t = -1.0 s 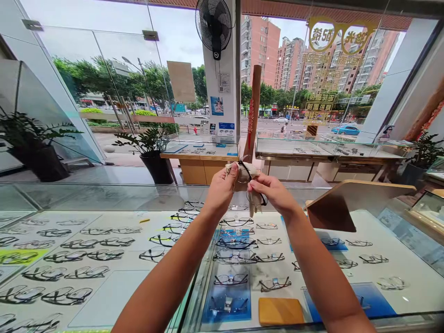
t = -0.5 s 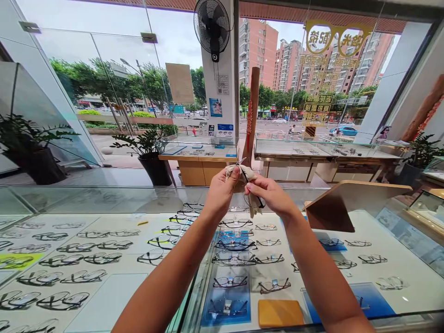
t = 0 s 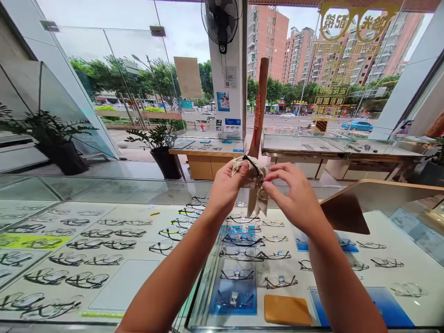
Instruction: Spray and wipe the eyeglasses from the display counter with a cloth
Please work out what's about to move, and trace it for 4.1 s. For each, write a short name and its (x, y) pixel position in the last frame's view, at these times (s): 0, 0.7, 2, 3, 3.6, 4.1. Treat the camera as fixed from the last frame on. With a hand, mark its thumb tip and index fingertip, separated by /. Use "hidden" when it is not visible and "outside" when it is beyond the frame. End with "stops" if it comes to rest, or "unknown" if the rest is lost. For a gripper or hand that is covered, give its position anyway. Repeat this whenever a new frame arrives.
black half-rim eyeglasses: (255, 176) (255, 171) (296, 171) (257, 168) (248, 158) (251, 161)
beige cleaning cloth: (251, 180) (250, 175) (298, 252) stops
left hand: (247, 163)/(250, 162) (259, 174)/(256, 174) (282, 222)/(276, 225) (259, 177)/(241, 155) (244, 164)/(222, 147) (247, 165)/(228, 149)
right hand: (263, 183)/(262, 185) (257, 187)/(255, 191) (297, 165)/(294, 171) (285, 163)/(282, 163) (263, 169)/(270, 149) (265, 169)/(271, 148)

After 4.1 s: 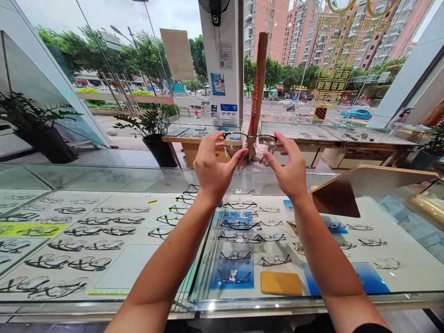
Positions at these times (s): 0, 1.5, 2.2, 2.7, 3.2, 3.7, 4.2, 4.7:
right hand: (265, 154)/(272, 132) (267, 152)/(275, 129) (263, 153)/(270, 135) (267, 151)/(276, 128) (264, 152)/(271, 133) (266, 151)/(274, 128) (279, 144)/(276, 134) (278, 142)/(272, 138)

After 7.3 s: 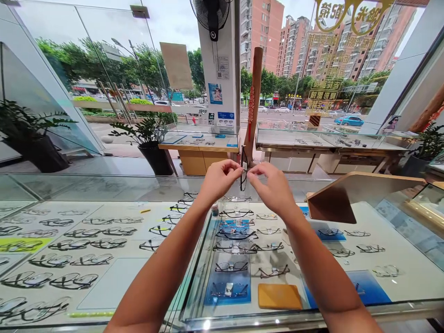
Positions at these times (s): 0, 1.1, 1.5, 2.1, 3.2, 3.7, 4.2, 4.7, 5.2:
black half-rim eyeglasses: (244, 169) (254, 171) (254, 171) (251, 175) (252, 170) (246, 165) (242, 167) (235, 167) (242, 169)
left hand: (244, 170)/(241, 174) (237, 202)/(238, 204) (234, 198)/(238, 201) (238, 192)/(243, 189) (253, 173)/(250, 172) (244, 169)/(240, 172) (244, 168)/(240, 172) (233, 156)/(229, 161) (244, 164)/(238, 167)
right hand: (249, 174)/(248, 178) (256, 172)/(277, 184) (256, 172)/(277, 185) (255, 173)/(275, 186) (254, 173)/(257, 179) (275, 159)/(272, 162) (251, 172)/(244, 166) (251, 173)/(254, 171) (246, 175)/(246, 166)

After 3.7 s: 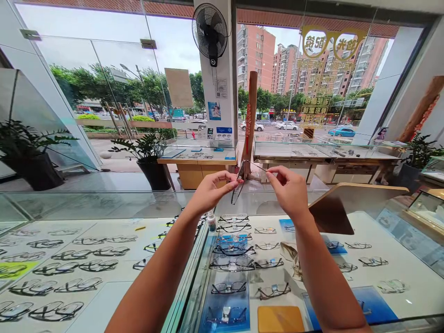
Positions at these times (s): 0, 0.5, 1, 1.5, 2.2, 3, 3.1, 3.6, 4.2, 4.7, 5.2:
black half-rim eyeglasses: (241, 179) (238, 182) (232, 181) (238, 183) (234, 205) (257, 212) (256, 212) (247, 221) (242, 225) (235, 230) (244, 225)
small white spray bottle: (212, 221) (212, 221) (212, 221) (212, 221) (213, 214) (214, 210) (218, 215) (217, 222) (221, 223) (227, 226) (232, 228)
left hand: (239, 183)/(236, 186) (239, 182)/(236, 185) (229, 171)/(226, 175) (240, 178)/(235, 181) (225, 197)/(228, 193) (222, 208)/(223, 206) (219, 205)/(223, 204) (210, 202)/(222, 218) (221, 209)/(228, 222) (230, 214)/(231, 225) (240, 222)/(236, 234)
right hand: (268, 173)/(266, 176) (246, 186)/(240, 181) (247, 187)/(250, 185) (242, 189)/(242, 181) (241, 203)/(240, 203) (259, 211)/(255, 212) (258, 211)/(255, 213) (250, 217)/(246, 220) (244, 221)/(242, 227) (236, 231)/(235, 236) (248, 218)/(244, 221)

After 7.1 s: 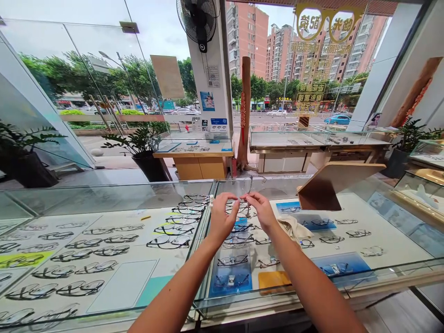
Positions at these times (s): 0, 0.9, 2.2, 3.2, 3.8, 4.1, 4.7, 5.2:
black half-rim eyeglasses: (241, 202) (324, 210) (250, 210) (237, 197) (237, 201) stops
beige cleaning cloth: (293, 228) (301, 225) (242, 212) (231, 190) (232, 191) (229, 196) (233, 192) (231, 193)
left hand: (237, 201)/(238, 201) (291, 216)/(296, 215) (246, 195)/(245, 192) (236, 197)/(236, 187) (237, 198)/(237, 190) (229, 189)/(233, 195) (234, 195)/(237, 190) (231, 193)/(236, 194)
right hand: (245, 196)/(243, 199) (332, 213)/(323, 214) (247, 211)/(248, 217) (238, 203)/(236, 207) (238, 204)/(236, 208) (235, 206)/(234, 211) stops

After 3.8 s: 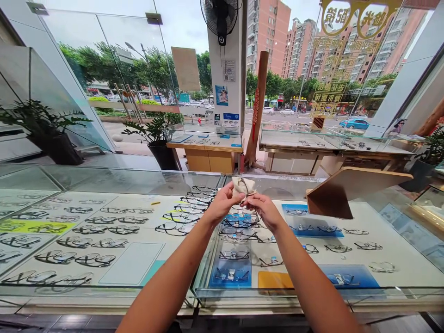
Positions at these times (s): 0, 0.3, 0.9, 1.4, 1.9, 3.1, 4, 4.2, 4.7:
black half-rim eyeglasses: (246, 197) (243, 199) (246, 199) (244, 198) (243, 198) (254, 191) stops
beige cleaning cloth: (243, 187) (239, 191) (244, 188) (242, 188) (240, 188) (253, 206) (256, 209) stops
left hand: (247, 195)/(247, 186) (240, 184)/(242, 191) (244, 191)/(247, 186) (242, 188)/(246, 190) (236, 182)/(243, 188) (256, 197)/(260, 200) (257, 198)/(255, 201) (257, 198)/(256, 206) (256, 198)/(258, 202)
right hand: (247, 200)/(244, 204) (244, 202)/(242, 207) (246, 200)/(243, 204) (244, 202)/(241, 206) (246, 200)/(241, 204) (256, 192)/(251, 194) (261, 189)/(257, 191) stops

